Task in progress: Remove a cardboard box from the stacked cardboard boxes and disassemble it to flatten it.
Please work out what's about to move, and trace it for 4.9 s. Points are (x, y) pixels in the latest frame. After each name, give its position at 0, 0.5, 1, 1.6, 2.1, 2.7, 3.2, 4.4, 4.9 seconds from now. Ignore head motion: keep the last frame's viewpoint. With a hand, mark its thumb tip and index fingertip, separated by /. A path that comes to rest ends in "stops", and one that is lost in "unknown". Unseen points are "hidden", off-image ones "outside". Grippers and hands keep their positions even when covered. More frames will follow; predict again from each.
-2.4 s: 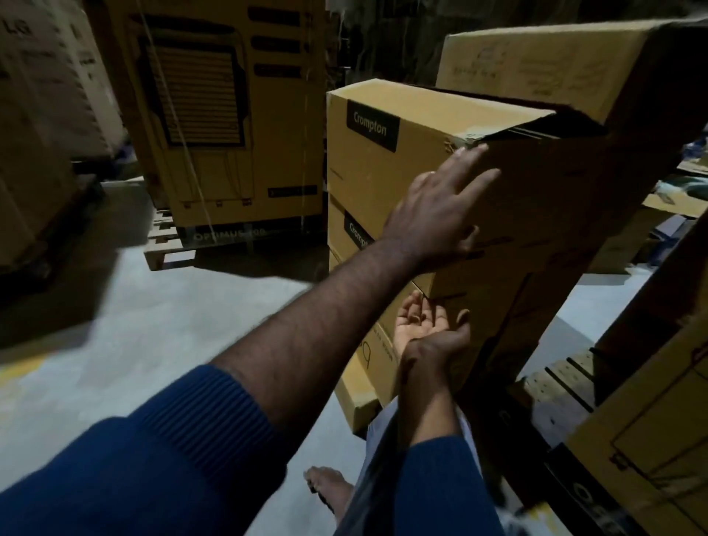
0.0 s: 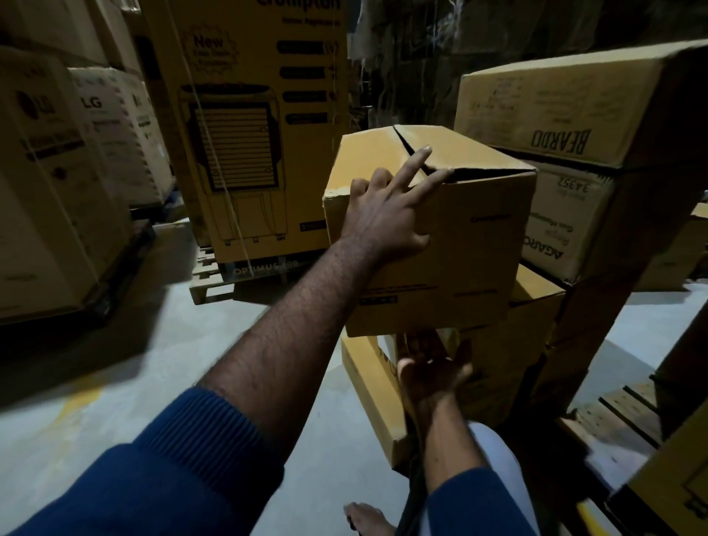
brown Crompton cardboard box: hidden hidden (230, 294) (215, 381) (225, 401) (223, 403) (230, 444) (229, 442) (200, 440)

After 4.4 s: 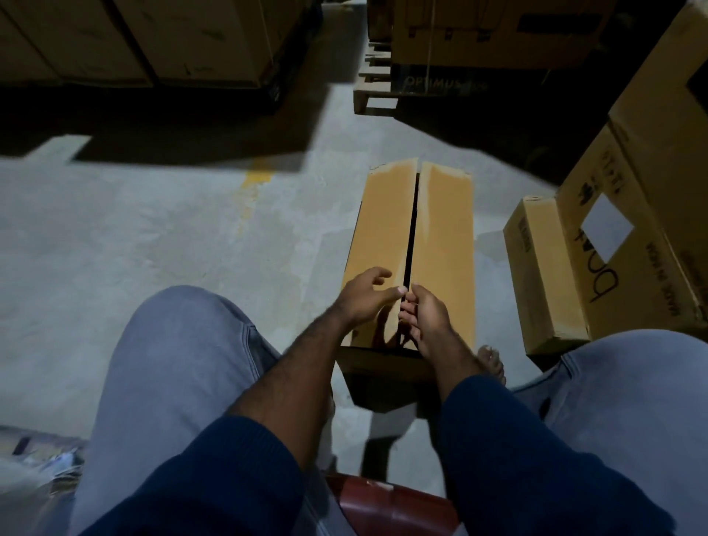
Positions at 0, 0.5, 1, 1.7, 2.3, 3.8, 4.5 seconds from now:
brown Crompton cardboard box: (412, 271) (386, 256) (388, 268) (403, 274) (398, 288) (402, 288) (384, 302)
left hand: (403, 285)/(389, 271) (335, 260)/(311, 268) (351, 301)/(331, 307) (345, 325)/(340, 326) (356, 282)/(345, 283) (362, 250)/(360, 257) (353, 265)/(332, 254)
right hand: (412, 286)/(403, 298) (380, 266)/(347, 287) (390, 275)/(364, 294) (378, 274)/(362, 288) (366, 254)/(369, 277) (357, 226)/(369, 241) (355, 271)/(360, 278)

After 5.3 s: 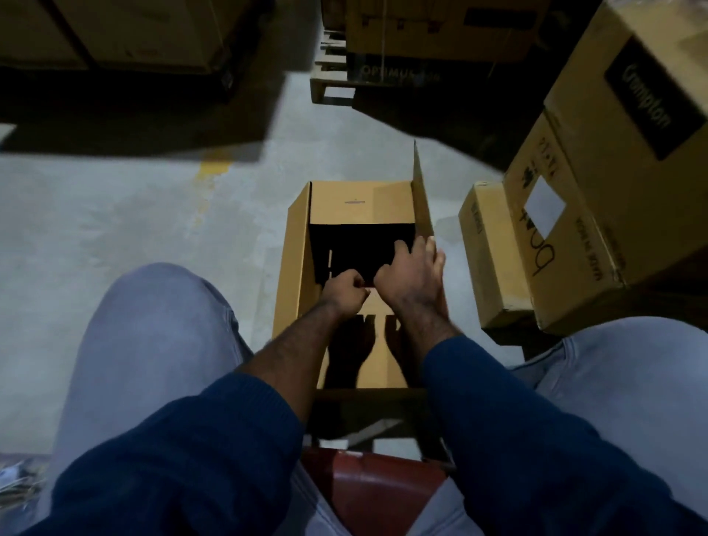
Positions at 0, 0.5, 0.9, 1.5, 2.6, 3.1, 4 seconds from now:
left hand: (367, 287)/(365, 286) (389, 304)/(388, 294) (381, 313)/(382, 305) (387, 312)/(388, 305) (425, 267)/(414, 278) (430, 250)/(413, 261) (423, 238)/(423, 253)
right hand: (385, 267)/(399, 242) (423, 309)/(446, 295) (427, 313)/(431, 312) (416, 289)/(432, 308) (420, 288)/(426, 297) (422, 260)/(422, 267) (422, 248)/(423, 251)

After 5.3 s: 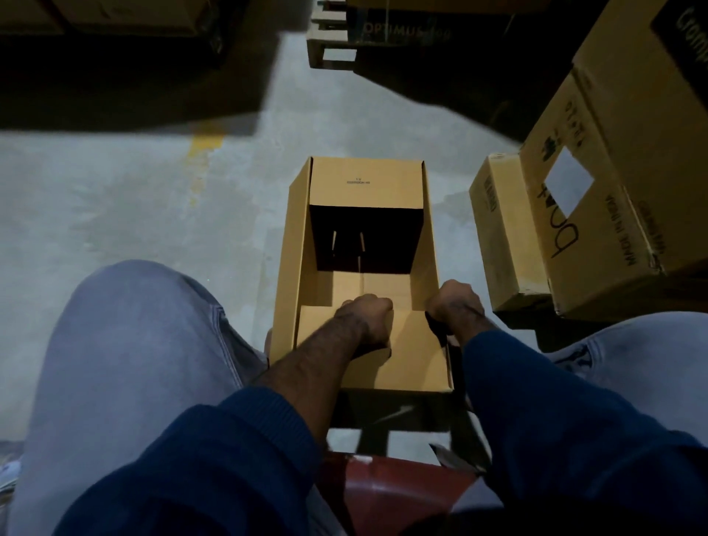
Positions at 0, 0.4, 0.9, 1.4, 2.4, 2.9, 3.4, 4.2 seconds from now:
brown Crompton cardboard box: (363, 274) (372, 276) (370, 287) (372, 286) (370, 272) (368, 251) stops
left hand: (388, 340)/(387, 310) (384, 321)/(378, 305) (373, 329)/(367, 329) (350, 356)/(358, 344) (337, 371)/(340, 335) (341, 347)/(347, 348) (345, 357)/(332, 300) (348, 353)/(296, 290)
right hand: (436, 304)/(443, 309) (416, 274)/(422, 280) (413, 336)/(414, 330) (404, 357)/(397, 355) (394, 363)/(387, 335) (382, 343)/(377, 338) (388, 358)/(388, 315) (432, 323)/(438, 319)

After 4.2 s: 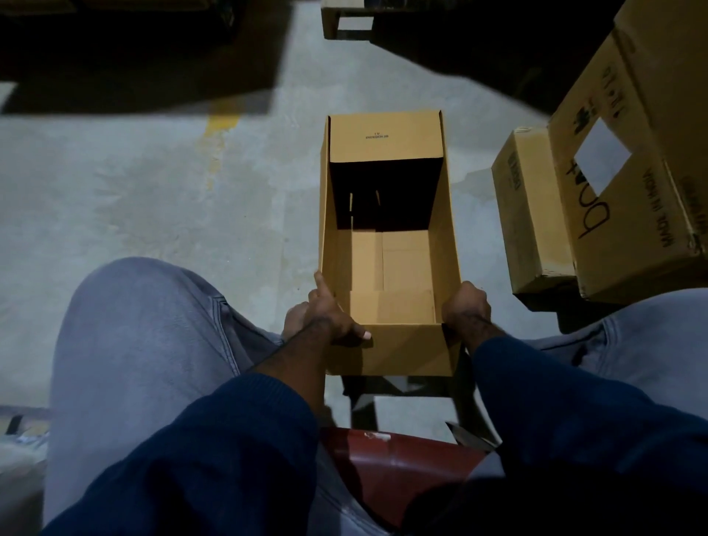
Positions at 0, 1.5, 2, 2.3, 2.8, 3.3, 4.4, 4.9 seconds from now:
brown Crompton cardboard box: (389, 238) (388, 257) (385, 296) (388, 304) (388, 309) (393, 307) (390, 272) (391, 279)
left hand: (367, 334)/(315, 272) (326, 253)/(324, 257) (320, 295)/(319, 301) (321, 316)/(309, 279) (334, 300)/(317, 298) (374, 256)/(370, 252) (365, 188)/(369, 170) (365, 175)/(367, 171)
right hand: (451, 305)/(458, 301) (444, 241)/(449, 254) (447, 297)/(452, 302) (445, 310)/(459, 313) (446, 303)/(458, 308) (387, 238)/(392, 236) (408, 184)/(404, 165) (410, 178)/(407, 172)

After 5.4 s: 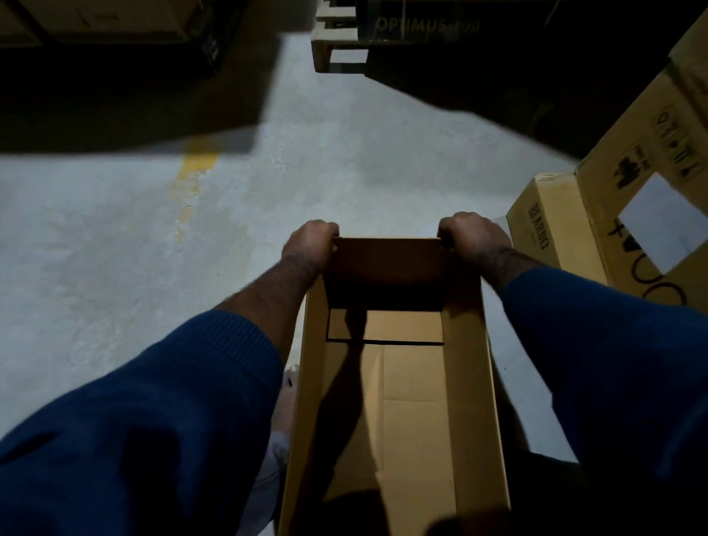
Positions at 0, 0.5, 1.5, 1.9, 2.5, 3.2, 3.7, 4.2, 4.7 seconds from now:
brown Crompton cardboard box: (395, 381) (395, 379) (393, 407) (392, 410) (395, 380) (387, 328) (385, 330) (392, 329) (382, 289)
left hand: (330, 243)/(330, 239) (336, 239)/(331, 244) (317, 410)/(298, 391) (302, 416)/(297, 413) (304, 347)/(300, 343) (311, 284)/(305, 280) (294, 406)/(292, 418) (301, 411)/(295, 420) (320, 337)/(274, 315)
right hand: (453, 242)/(444, 236) (450, 244)/(445, 235) (466, 422)/(496, 386) (478, 417)/(484, 418) (480, 342)/(489, 348) (464, 298)/(473, 290) (465, 385)/(474, 387) (473, 395)/(480, 407) (447, 334)/(472, 314)

